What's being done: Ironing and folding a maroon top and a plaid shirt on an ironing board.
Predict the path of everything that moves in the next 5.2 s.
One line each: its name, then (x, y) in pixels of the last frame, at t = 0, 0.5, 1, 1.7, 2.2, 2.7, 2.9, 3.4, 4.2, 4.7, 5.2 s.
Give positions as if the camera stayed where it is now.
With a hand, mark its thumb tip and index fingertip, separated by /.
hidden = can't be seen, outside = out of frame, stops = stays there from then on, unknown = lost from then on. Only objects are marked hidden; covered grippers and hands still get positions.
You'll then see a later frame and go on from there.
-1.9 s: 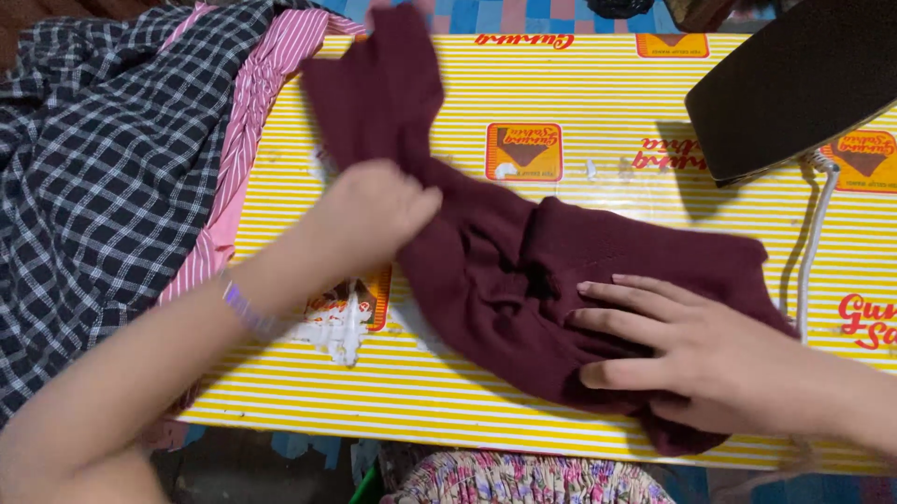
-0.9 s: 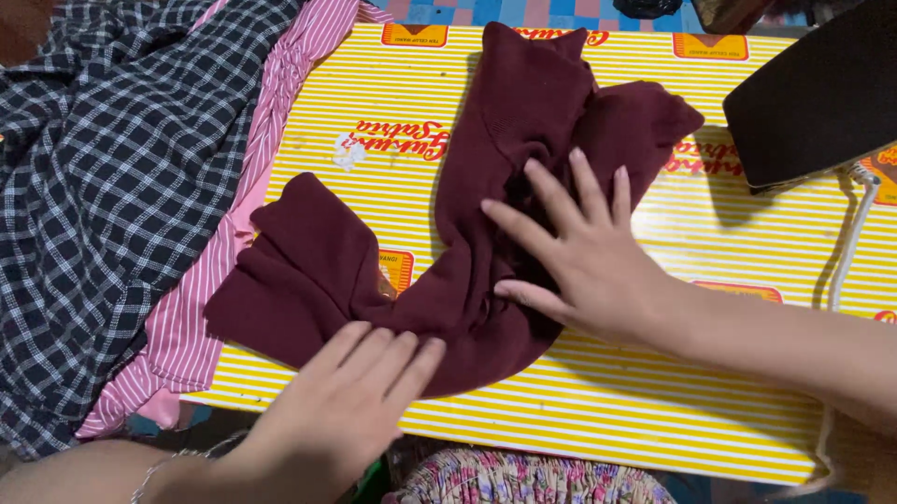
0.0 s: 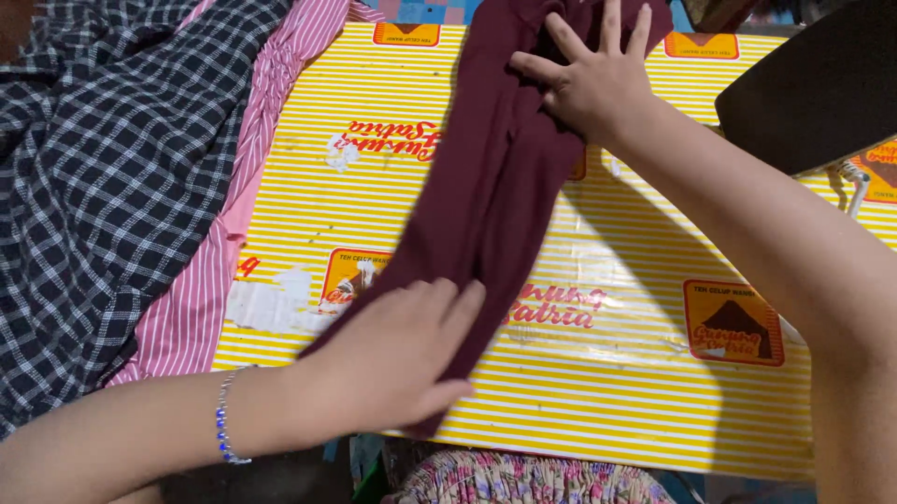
maroon top: (493, 196) (513, 218) (542, 198) (547, 215) (544, 198) (551, 198) (550, 196) (566, 238) (556, 185) (560, 188) (568, 184)
red clothes iron: (810, 91) (810, 91) (810, 91) (810, 91) (810, 91) (821, 89) (823, 88) (602, 166) (593, 365) (707, 133) (751, 76)
left hand: (457, 381)/(455, 285) (491, 378)/(539, 287) (552, 341)/(569, 270) (486, 231)/(533, 188) (527, 348)/(586, 302) (548, 343)/(597, 296) (548, 341)/(596, 295) (560, 424)/(617, 403) (550, 302)/(597, 264) (543, 302)/(588, 268) (549, 298)/(594, 262)
right hand: (541, 101)/(512, 55) (502, 157)/(511, 93) (547, 122)/(549, 73) (564, 364)/(514, 291) unknown

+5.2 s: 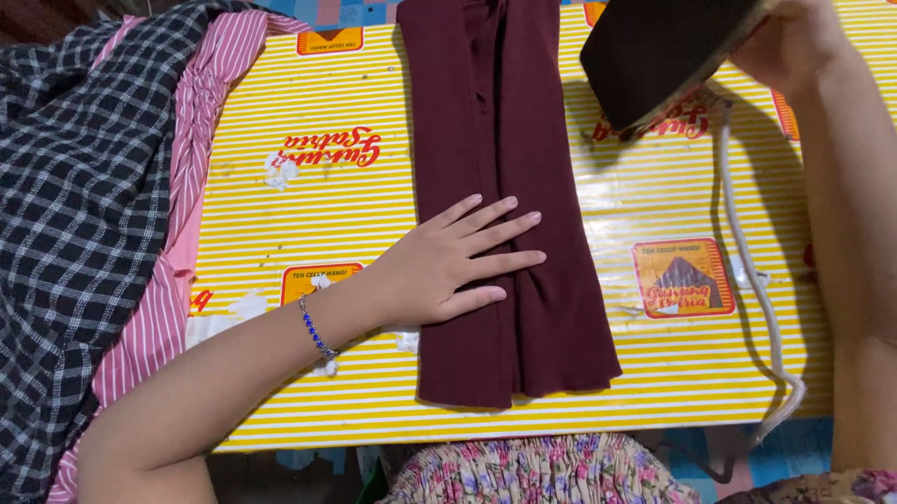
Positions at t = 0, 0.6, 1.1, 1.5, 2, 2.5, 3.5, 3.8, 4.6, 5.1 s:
maroon top: (505, 182) (506, 193) (504, 204) (503, 201) (497, 169) (502, 204) (501, 201) (503, 198) (508, 223) (501, 213)
red clothes iron: (673, 49) (679, 82) (679, 82) (679, 82) (679, 82) (679, 82) (679, 82) (679, 82) (671, 70) (553, 325)
left hand: (503, 298)/(542, 257) (505, 303)/(513, 219) (430, 264)/(482, 224) (460, 263)/(479, 233) (449, 245)/(463, 228) (457, 327)/(455, 333) (489, 287)/(500, 219) (489, 297)/(509, 227) (460, 242)/(452, 173) (448, 222)/(459, 179)
right hand: outside (776, 174)/(722, 118) (580, 253)/(496, 230) (563, 270)/(499, 257) (557, 253)/(522, 213) (597, 303)/(561, 298) (530, 327)/(520, 236) (568, 317)/(540, 222) (811, 27)/(715, 6) (583, 350)/(612, 287)

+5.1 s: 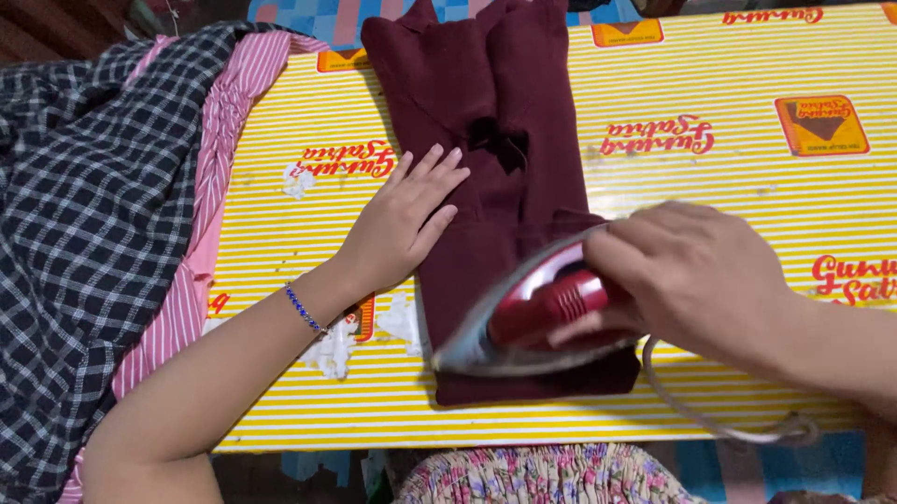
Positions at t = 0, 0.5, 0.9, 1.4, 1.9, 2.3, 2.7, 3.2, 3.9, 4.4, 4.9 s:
red clothes iron: (554, 311) (557, 284) (555, 271) (552, 268) (555, 262) (567, 265) (560, 242) (671, 76) (714, 76) (705, 76) (705, 76)
left hand: (453, 213)/(464, 172) (453, 213)/(465, 170) (453, 214)/(464, 172) (452, 215)/(465, 172) (453, 213)/(466, 171) (451, 212)/(462, 171) (451, 212)/(463, 171) (452, 214)/(463, 172) (420, 258)/(458, 199) (429, 303)/(513, 262) (455, 270)/(481, 236)
right hand: (582, 331)/(610, 269) (569, 306)/(606, 226) (564, 270)/(625, 210) (559, 260)/(625, 216) (556, 261)/(625, 217) (577, 275)/(601, 196) (564, 239)/(624, 184) (745, 34)/(714, 56) outside (600, 283)/(518, 260) (582, 281)/(516, 234)

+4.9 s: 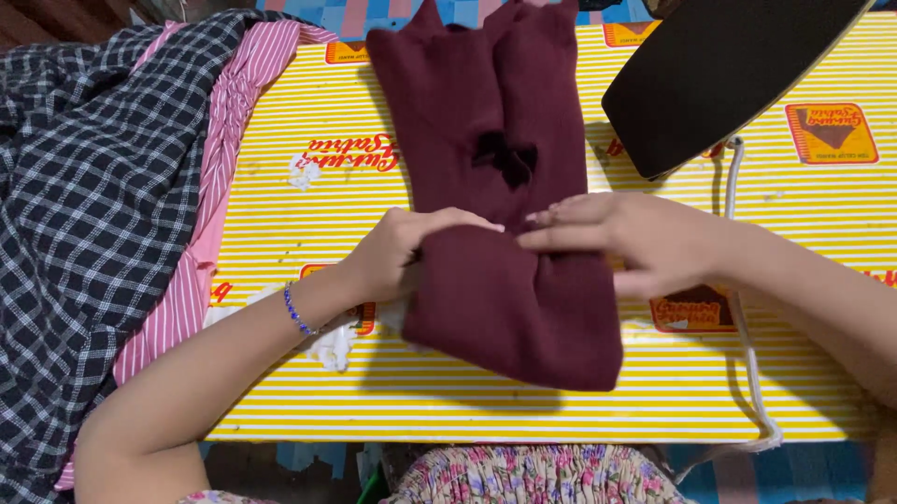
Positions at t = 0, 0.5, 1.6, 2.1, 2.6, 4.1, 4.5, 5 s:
maroon top: (505, 196) (494, 189) (466, 168) (464, 171) (468, 174) (487, 177) (508, 183) (488, 206)
red clothes iron: (722, 77) (722, 77) (722, 77) (722, 77) (722, 77) (722, 77) (722, 77) (623, 137)
left hand: (457, 265)/(485, 231) (442, 194)/(454, 174) (376, 136)/(353, 84) (395, 177)/(353, 109) (393, 168)/(377, 139) (461, 247)/(436, 122) (464, 261)/(455, 139) (433, 190)/(421, 122)
right hand: (584, 278)/(519, 229) (559, 208)/(540, 168) (526, 87)/(518, 68) (503, 127)/(540, 125) (524, 108)/(533, 99) (672, 204)/(683, 129) (869, 48)/(811, 10) (690, 107)/(728, 70)

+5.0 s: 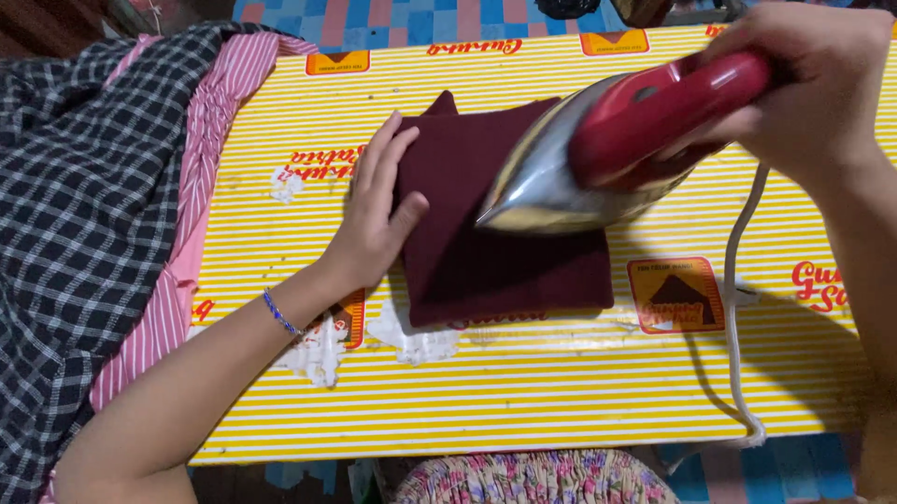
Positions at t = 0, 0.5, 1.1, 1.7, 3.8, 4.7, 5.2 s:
maroon top: (484, 217) (500, 241) (500, 241) (500, 241) (515, 208) (506, 222) (531, 224)
red clothes iron: (617, 147) (473, 200) (504, 148) (532, 175) hidden (876, 177) outside
left hand: (427, 202)/(414, 134) (313, 129)/(395, 125) (362, 159)/(376, 116) (341, 150)/(386, 122) (439, 207)/(445, 148) (395, 263)/(440, 174) (442, 222)/(480, 185)
right hand: (683, 114)/(719, 77) (458, 187)/(534, 135) (487, 103)/(565, 69) (523, 156)/(574, 75) unknown

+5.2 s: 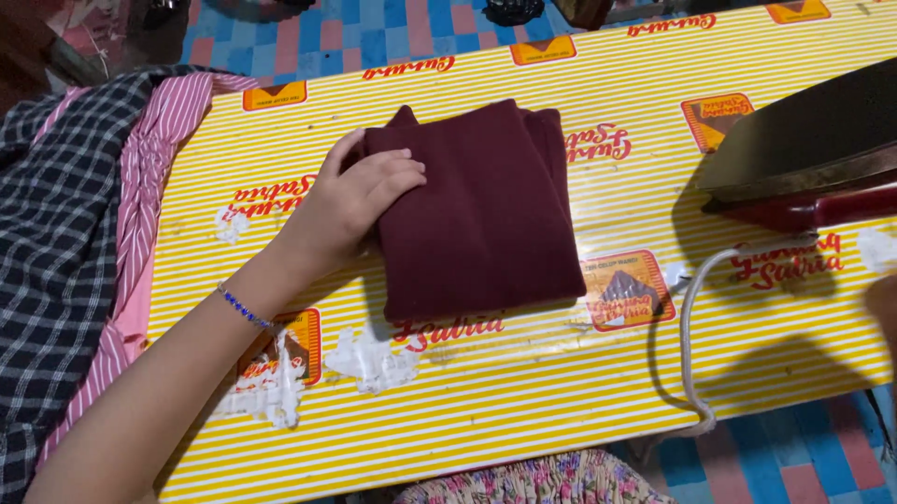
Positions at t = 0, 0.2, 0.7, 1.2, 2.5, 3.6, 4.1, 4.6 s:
maroon top: (476, 210) (501, 198) (493, 223) (462, 237) (703, 35) hidden hidden (619, 40)
black and white plaid shirt: (56, 252) (56, 252) (56, 252) (56, 252) (56, 252) outside outside outside
left hand: (393, 217)/(421, 176) (428, 200)/(470, 144) (515, 121)/(540, 104) (432, 351)/(391, 274) (662, 128)/(654, 1) (30, 277)/outside (118, 282)/(102, 283) (230, 292)/(185, 233)

